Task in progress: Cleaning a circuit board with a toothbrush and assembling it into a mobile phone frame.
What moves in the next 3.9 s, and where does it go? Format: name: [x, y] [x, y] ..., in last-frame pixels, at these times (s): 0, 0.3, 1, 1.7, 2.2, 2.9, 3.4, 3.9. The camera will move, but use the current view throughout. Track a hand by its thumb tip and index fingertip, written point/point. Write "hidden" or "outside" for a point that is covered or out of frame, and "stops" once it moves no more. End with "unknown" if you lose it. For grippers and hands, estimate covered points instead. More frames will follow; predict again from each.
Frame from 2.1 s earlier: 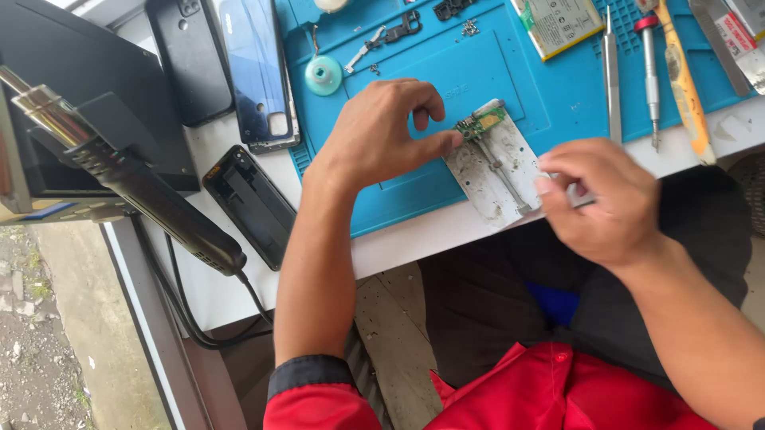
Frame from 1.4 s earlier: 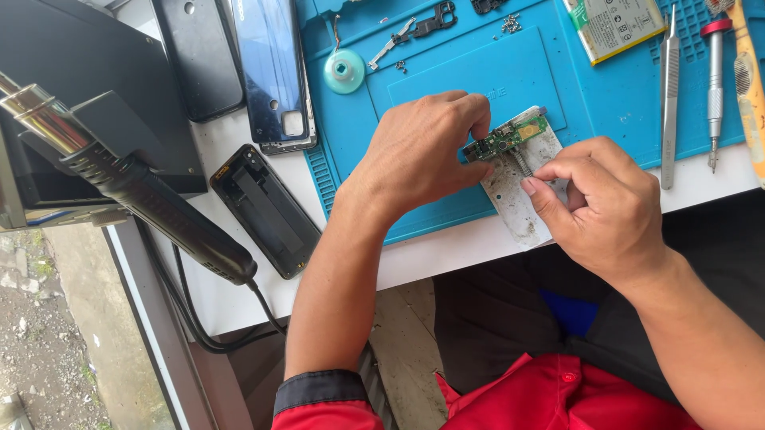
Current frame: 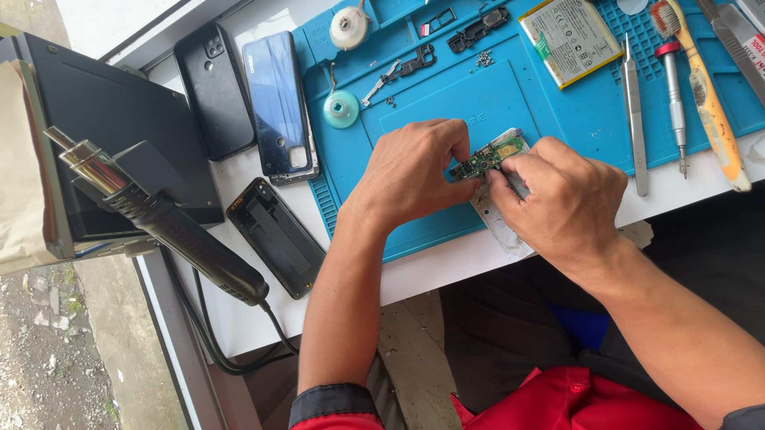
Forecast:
small green circuit board: [488, 158] [489, 158] [491, 160] [552, 159] [555, 165] [576, 184] [575, 157] [518, 111]
yellow toothbrush: [704, 93] [704, 93] [704, 93] [704, 93] [704, 93] [704, 93] [704, 93] [692, 77]
left hand: [476, 182]/[459, 165] [475, 185]/[459, 165] [480, 190]/[464, 166] [543, 197]/[511, 176] [565, 211]/[529, 185] [571, 183]/[585, 162] [545, 156]/[550, 152] [495, 117]/[500, 111]
right hand: [497, 167]/[508, 171] [500, 169]/[510, 169] [503, 176]/[520, 165] [545, 187]/[563, 171] [558, 184]/[557, 189] [604, 185]/[593, 206] [633, 159]/[626, 158] [704, 141]/[719, 114]

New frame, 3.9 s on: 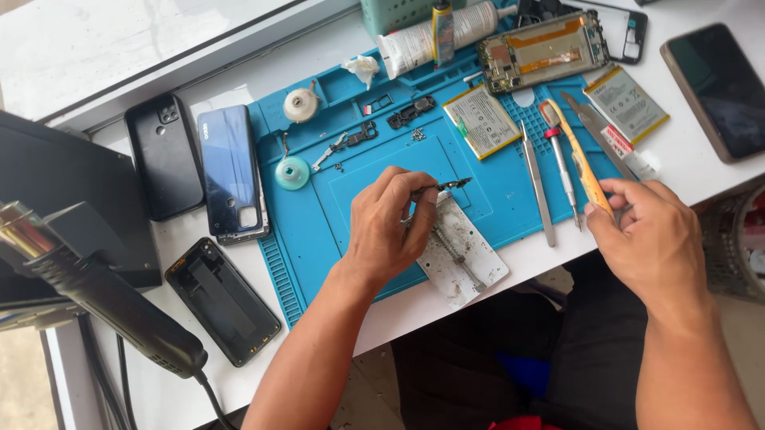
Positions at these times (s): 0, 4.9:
small green circuit board: [449, 185] [432, 194]
left hand: [432, 190]/[435, 185] [412, 195]/[416, 188]

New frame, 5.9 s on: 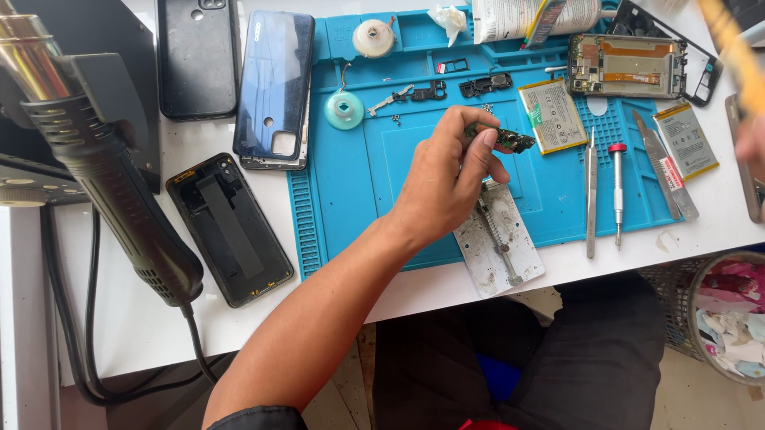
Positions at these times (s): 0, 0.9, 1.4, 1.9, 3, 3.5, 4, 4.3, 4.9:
small green circuit board: [504, 140] [512, 147] [535, 156] [513, 152] [512, 146] [509, 138] [512, 133] [514, 137] [520, 147]
yellow toothbrush: [735, 54] [558, 188] [574, 203] [571, 198] [554, 197] [548, 201] [544, 197] [542, 195] [556, 198]
left hand: [489, 136]/[495, 126] [503, 142]/[514, 137] [521, 152]/[532, 149] [518, 149]/[524, 148] [504, 138]/[513, 140] [498, 133]/[510, 133] [498, 131]/[507, 134] [499, 135]/[508, 137] [509, 140]/[519, 144]
right hand: [732, 170]/[735, 124] [626, 224]/[603, 187] [629, 243]/[616, 203] [615, 244]/[621, 203] [581, 250]/[584, 206] [575, 257]/[574, 211] [572, 255]/[572, 209] [574, 253]/[574, 207] [585, 256]/[591, 211]

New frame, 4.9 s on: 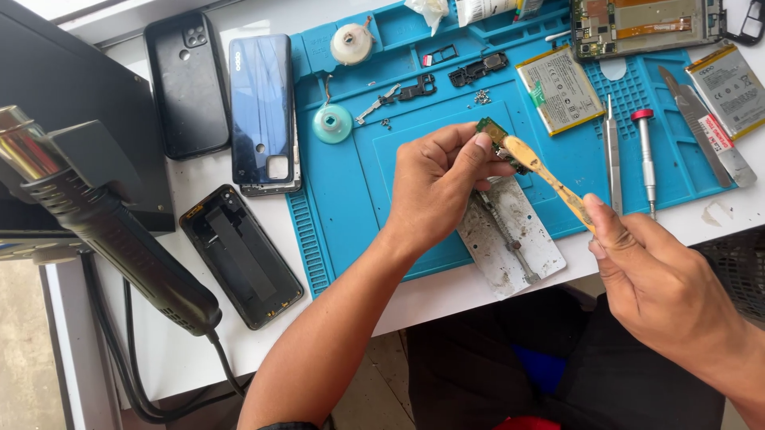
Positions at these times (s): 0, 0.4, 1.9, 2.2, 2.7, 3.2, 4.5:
small green circuit board: [502, 142] [497, 133] [485, 134] [497, 143] [512, 155] [522, 161] [519, 161]
yellow toothbrush: [558, 188] [550, 196] [552, 190] [632, 193] [666, 199] [632, 214] [589, 226]
left hand: [487, 138]/[504, 138] [478, 131]/[494, 130] [469, 131]/[484, 125] [473, 134]/[491, 127] [486, 146]/[508, 142] [496, 152]/[512, 150] [502, 155]/[520, 155]
right hand: [600, 247]/[596, 199] [592, 254]/[586, 205] [589, 245]/[587, 200] [639, 248]/[657, 200] [660, 266]/[685, 208] [633, 267]/[654, 223] [603, 266]/[613, 229]

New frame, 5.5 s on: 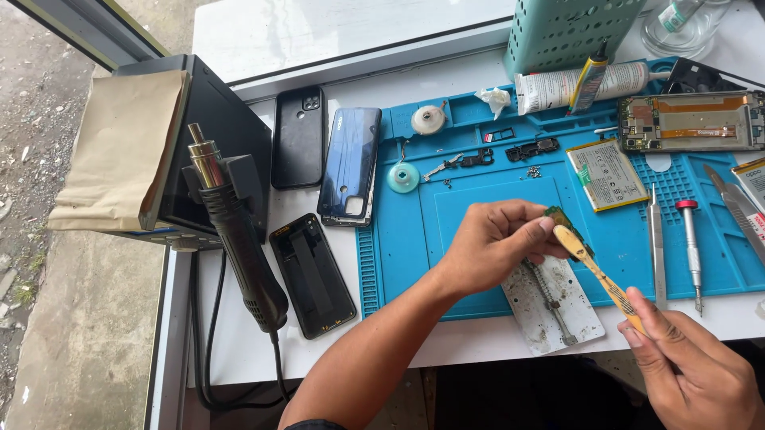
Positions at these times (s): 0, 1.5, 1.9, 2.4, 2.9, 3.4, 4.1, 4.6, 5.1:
small green circuit board: [567, 229] [568, 247] [571, 251] [556, 234] [556, 245] [562, 262] [569, 244] [563, 232] [560, 219]
yellow toothbrush: [607, 284] [603, 297] [604, 295] [598, 302] [590, 304] [588, 296] [592, 294] [607, 291] [587, 277]
left hand: [550, 222]/[565, 225] [553, 231]/[562, 241] [555, 235]/[565, 243] [540, 226]/[547, 231] [545, 235]/[548, 238] [551, 243]/[554, 246] [555, 232]/[561, 235] [549, 222]/[555, 225] [544, 214]/[553, 213]
right hand: [629, 331]/[635, 289] [630, 349]/[634, 303] [637, 347]/[639, 302] [633, 359]/[639, 313] [631, 362]/[636, 317] [620, 358]/[632, 310] [623, 354]/[628, 312] [627, 355]/[638, 309] [607, 339]/[615, 291]

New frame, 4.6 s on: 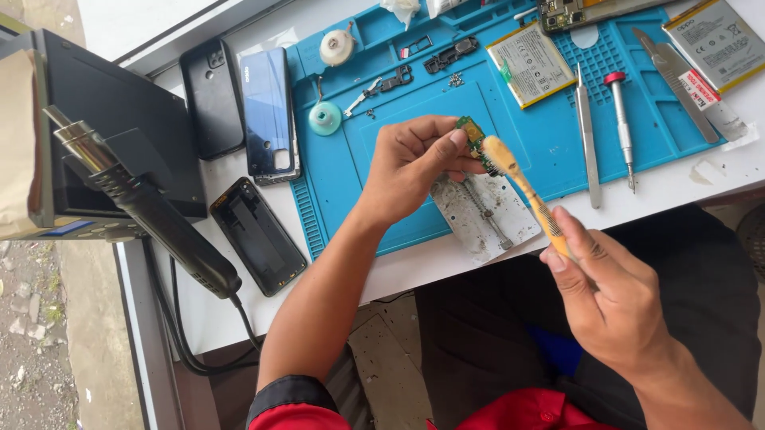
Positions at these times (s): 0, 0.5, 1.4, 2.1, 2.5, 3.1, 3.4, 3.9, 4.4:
small green circuit board: [479, 145] [476, 132] [487, 141] [471, 131] [467, 127] [463, 126] [462, 126] [480, 147] [477, 146]
yellow toothbrush: [532, 197] [516, 187] [517, 185] [520, 188] [523, 188] [518, 184] [522, 183] [525, 184] [527, 188]
left hand: [461, 137]/[473, 140] [456, 130]/[470, 127] [467, 135]/[482, 133] [458, 128]/[471, 125] [453, 124]/[463, 122] [453, 125]/[465, 125] [453, 123]/[465, 123] [467, 133]/[482, 136] [464, 133]/[476, 134]
right hand: [556, 256]/[561, 209] [542, 244]/[543, 194] [541, 242]/[540, 193] [546, 245]/[547, 196] [548, 246]/[550, 198] [540, 243]/[542, 193] [541, 243]/[544, 191] [545, 243]/[548, 193] [547, 246]/[548, 196]

